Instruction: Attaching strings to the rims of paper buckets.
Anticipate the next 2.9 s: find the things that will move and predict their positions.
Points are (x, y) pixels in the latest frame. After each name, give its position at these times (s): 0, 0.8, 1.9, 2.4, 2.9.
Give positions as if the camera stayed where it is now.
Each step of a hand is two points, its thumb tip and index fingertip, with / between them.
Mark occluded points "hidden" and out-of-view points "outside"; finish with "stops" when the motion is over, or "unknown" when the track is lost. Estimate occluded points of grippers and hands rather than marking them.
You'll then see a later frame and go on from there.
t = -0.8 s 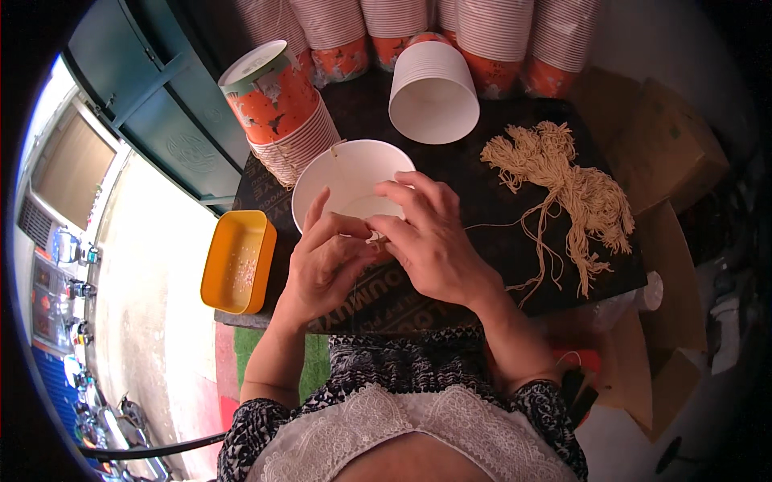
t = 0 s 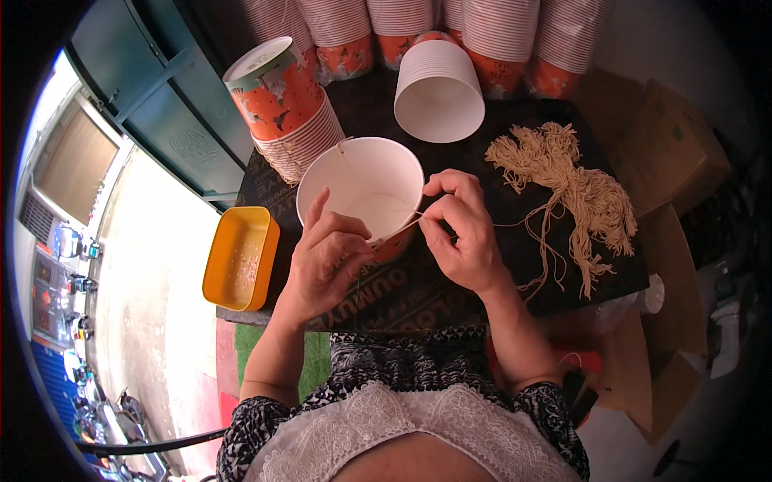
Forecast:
orange paper bucket with white interior: (362, 196) (384, 206) (372, 206) stops
thin tan string: (399, 230) (419, 180) (399, 247) stops
left hand: (367, 255)/(363, 252) (353, 248)/(350, 244) (371, 264)/(371, 256) (368, 257)/(366, 260) (362, 258)/(361, 263)
right hand: (423, 220)/(431, 220) (443, 205)/(450, 209) (425, 238)/(417, 246) (427, 231)/(427, 234) (423, 234)/(423, 236)

